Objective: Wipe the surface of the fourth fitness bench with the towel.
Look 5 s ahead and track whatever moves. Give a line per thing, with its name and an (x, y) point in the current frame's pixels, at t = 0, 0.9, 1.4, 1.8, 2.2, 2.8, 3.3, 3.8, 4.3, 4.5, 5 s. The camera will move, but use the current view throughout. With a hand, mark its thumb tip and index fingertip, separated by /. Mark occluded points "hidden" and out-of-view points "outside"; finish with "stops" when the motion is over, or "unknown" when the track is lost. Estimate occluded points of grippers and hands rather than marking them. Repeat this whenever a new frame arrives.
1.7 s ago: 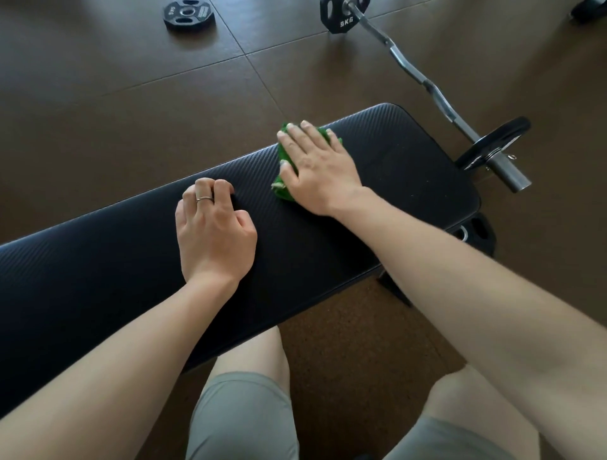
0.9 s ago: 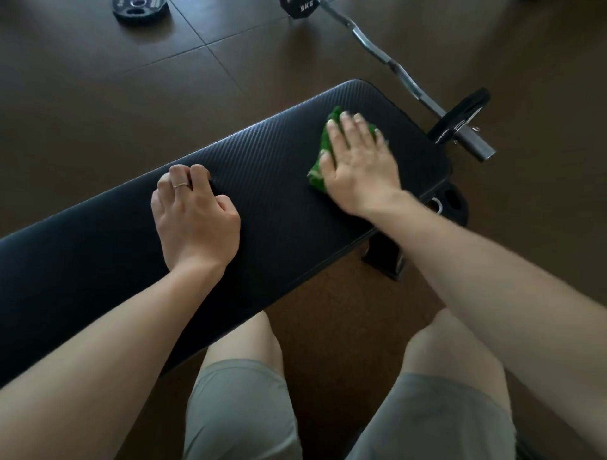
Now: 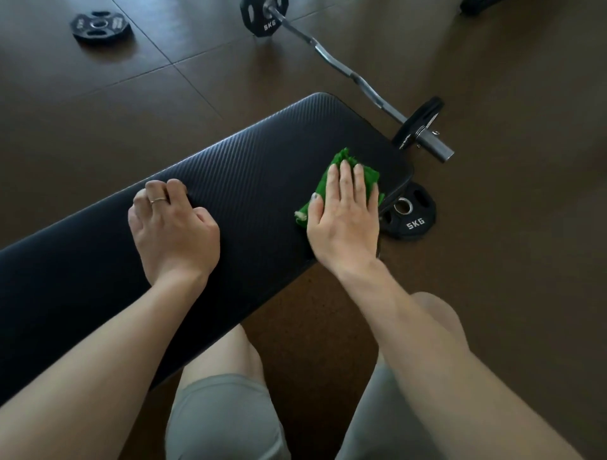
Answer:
green towel: (340, 185) (283, 166) (357, 195) (380, 169) (373, 144) (249, 134) (320, 99) (271, 164) (121, 271) (199, 203) (161, 251)
left hand: (190, 210)/(181, 199) (190, 209)/(182, 200) (191, 209)/(181, 198) (192, 211)/(181, 198) (189, 211)/(180, 199) (190, 213)/(180, 200) (192, 212)/(181, 197) (142, 203)/(132, 181) (20, 255)/(15, 242) stops
right hand: (319, 192)/(339, 163) (265, 168)/(278, 138) (346, 201)/(370, 177) (374, 168)/(405, 161) (362, 129)/(389, 121) (218, 146)/(223, 132) (313, 90)/(326, 92) (248, 175)/(264, 146) (95, 304)/(97, 253) (182, 212)/(190, 176) (143, 271)/(147, 223)

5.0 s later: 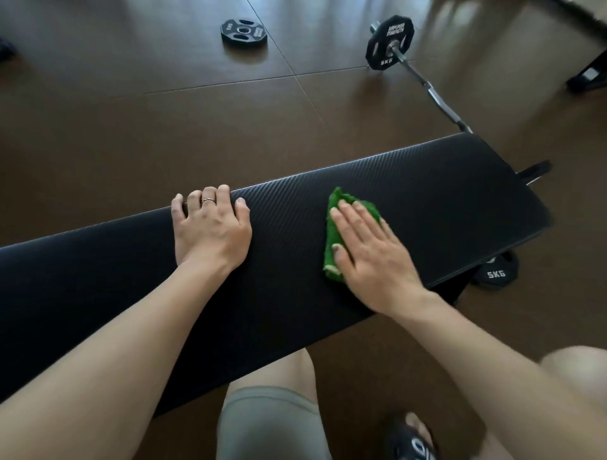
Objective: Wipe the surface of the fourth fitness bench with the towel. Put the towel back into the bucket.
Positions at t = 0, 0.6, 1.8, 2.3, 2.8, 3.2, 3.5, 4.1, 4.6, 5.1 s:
green towel: (349, 230) (185, 269) (249, 240) (260, 242) (380, 231) (547, 197) outside hidden hidden hidden
left hand: (236, 200)/(222, 191) (101, 192)/(112, 209) (222, 223)/(214, 188) (250, 233)/(240, 174) (393, 230)/(393, 222) (580, 188)/(562, 189) outside unknown
right hand: (337, 242)/(336, 204) (167, 299)/(157, 255) (259, 216)/(268, 178) (276, 229)/(273, 204) (408, 222)/(397, 214) (573, 193)/(550, 187) outside unknown

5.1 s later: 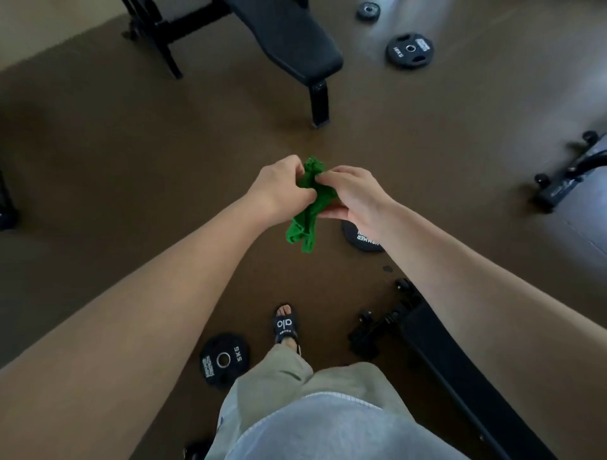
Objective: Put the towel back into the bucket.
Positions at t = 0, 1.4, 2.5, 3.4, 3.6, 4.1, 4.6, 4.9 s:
green towel: (309, 204) (547, 29) outside outside outside outside outside outside
left hand: (312, 190)/(303, 182) (543, 25)/(562, 15) outside outside outside outside outside outside
right hand: (318, 178)/(314, 182) (552, 31)/(563, 17) outside outside outside outside outside outside

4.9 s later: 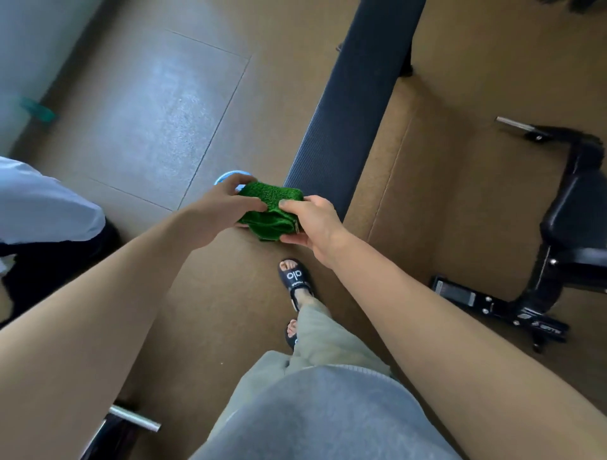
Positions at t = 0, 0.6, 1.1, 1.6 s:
green towel: (270, 211) (187, 121) (198, 163) (236, 188)
left hand: (265, 208)/(263, 185) (179, 111)/(182, 103) (193, 161)/(198, 148) (229, 189)/(234, 174)
right hand: (280, 203)/(286, 204) (197, 120)/(204, 126) (205, 160)/(211, 162) (244, 186)/(250, 187)

